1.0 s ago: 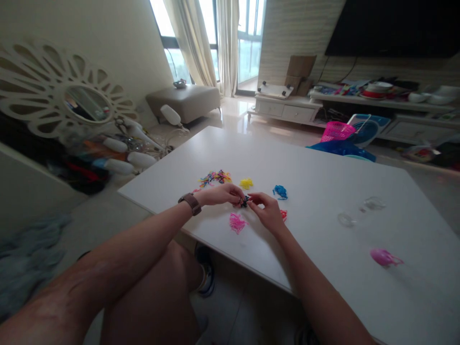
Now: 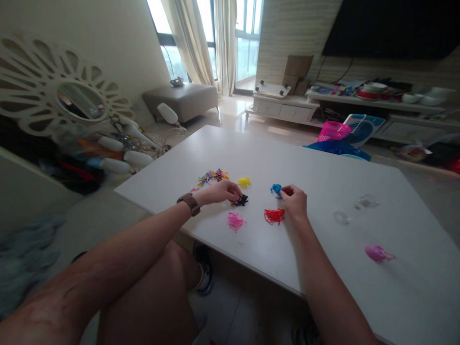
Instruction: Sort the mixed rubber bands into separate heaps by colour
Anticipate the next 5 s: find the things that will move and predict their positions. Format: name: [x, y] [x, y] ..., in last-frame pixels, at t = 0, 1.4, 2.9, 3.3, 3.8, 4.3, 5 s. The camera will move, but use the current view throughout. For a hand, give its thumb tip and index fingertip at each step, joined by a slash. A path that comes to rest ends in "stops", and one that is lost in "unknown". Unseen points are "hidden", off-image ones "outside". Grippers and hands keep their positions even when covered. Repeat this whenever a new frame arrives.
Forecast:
yellow rubber band: hidden [252, 195] [244, 189] [246, 184] hidden hidden hidden
left hand: [239, 200]/[241, 199] [251, 197]/[250, 198] [241, 195]/[244, 193] [245, 186]/[246, 186] [237, 180]/[237, 177] [202, 175]/[200, 173] [194, 189]/[194, 188]
right hand: [281, 189]/[281, 190] [252, 197]/[253, 197] [255, 196]/[254, 198] [256, 195]/[256, 192] [256, 198]/[254, 197] stops

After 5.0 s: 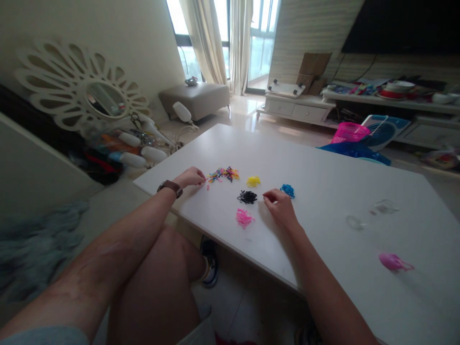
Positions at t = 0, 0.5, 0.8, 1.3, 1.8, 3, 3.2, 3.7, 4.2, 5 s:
yellow rubber band: hidden hidden hidden hidden hidden [257, 191] [258, 196] [264, 198] [258, 194] [263, 197]
left hand: [205, 184]/[204, 184] [213, 185]/[214, 183] [214, 182]/[212, 183] [215, 179]/[214, 176] [225, 180]/[221, 180] [253, 191]/[257, 192] [253, 194]/[259, 198] [264, 199]/[263, 203] [261, 194]/[259, 197] [264, 199]/[261, 197]

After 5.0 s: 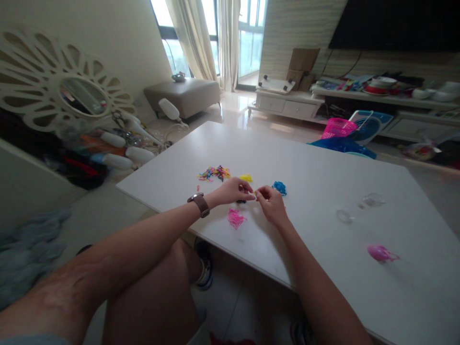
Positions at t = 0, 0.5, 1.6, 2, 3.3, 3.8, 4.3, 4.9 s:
yellow rubber band: [255, 196] [252, 192] [241, 179] hidden hidden hidden hidden hidden
left hand: [256, 198]/[252, 196] [254, 192]/[252, 195] [241, 180]/[241, 177] [242, 178]/[244, 175] [259, 195]/[260, 197] [259, 199]/[258, 202] [253, 185]/[254, 188] [258, 191]/[258, 190]

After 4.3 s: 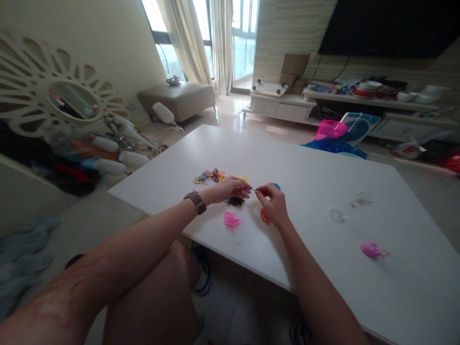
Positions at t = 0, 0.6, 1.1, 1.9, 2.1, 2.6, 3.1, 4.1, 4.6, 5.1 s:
blue rubber band: [250, 189] [254, 190] [254, 189] [267, 183] [278, 185] hidden hidden hidden hidden hidden
left hand: [248, 188]/[250, 190] [253, 193]/[254, 192] stops
right hand: [257, 191]/[256, 194] [256, 190]/[257, 192] [257, 190]/[259, 192] [272, 184]/[272, 186] [280, 185]/[281, 187] [282, 186]/[282, 187] [258, 193]/[258, 193] [258, 192]/[257, 196] [277, 184]/[277, 186] [263, 190]/[263, 192]

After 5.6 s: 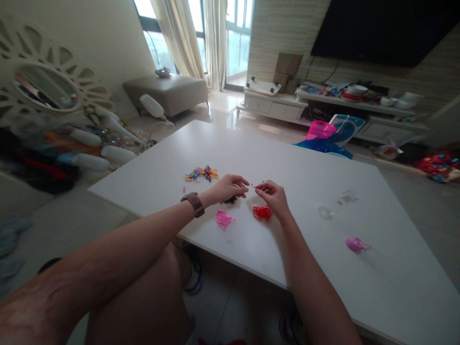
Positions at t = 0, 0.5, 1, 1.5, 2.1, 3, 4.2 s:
red rubber band: [253, 187] [264, 191] [265, 204] hidden hidden hidden hidden
left hand: [250, 190]/[250, 187] [247, 189]/[247, 186] [238, 187]/[239, 184] [237, 187]/[239, 186] [234, 183]/[236, 182] [190, 183]/[188, 180] [193, 184]/[193, 183]
right hand: [255, 189]/[255, 190] [265, 190]/[264, 192] [271, 201]/[267, 202] [272, 191]/[273, 189] stops

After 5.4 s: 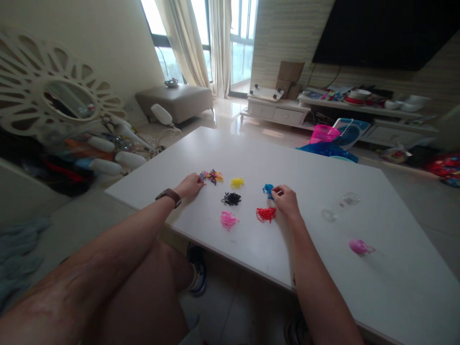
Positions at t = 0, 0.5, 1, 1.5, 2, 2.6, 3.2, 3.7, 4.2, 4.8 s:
yellow rubber band: hidden [214, 177] [249, 193] [236, 180] hidden hidden hidden hidden hidden hidden
red rubber band: hidden [214, 178] [251, 194] [262, 189] [265, 191] [268, 206] hidden hidden hidden hidden
small bunch of mixed rubber bands: hidden hidden hidden hidden hidden hidden [198, 180] [202, 179] [202, 180] [216, 181]
left hand: [204, 187]/[202, 188] [217, 180]/[214, 180] [249, 194]/[249, 195] [237, 181]/[236, 181] [234, 177]/[232, 178] [211, 171]/[211, 170] [195, 190]/[191, 189] [203, 184]/[202, 184] [203, 185]/[202, 186] [217, 182]/[212, 183]
right hand: [273, 192]/[272, 193] [269, 191]/[268, 192] [251, 194]/[252, 196] [265, 189]/[265, 192] [268, 192]/[268, 194] [273, 207]/[280, 210] [272, 201]/[282, 204] [271, 202]/[280, 205] [270, 203]/[279, 205] [268, 202]/[276, 207]

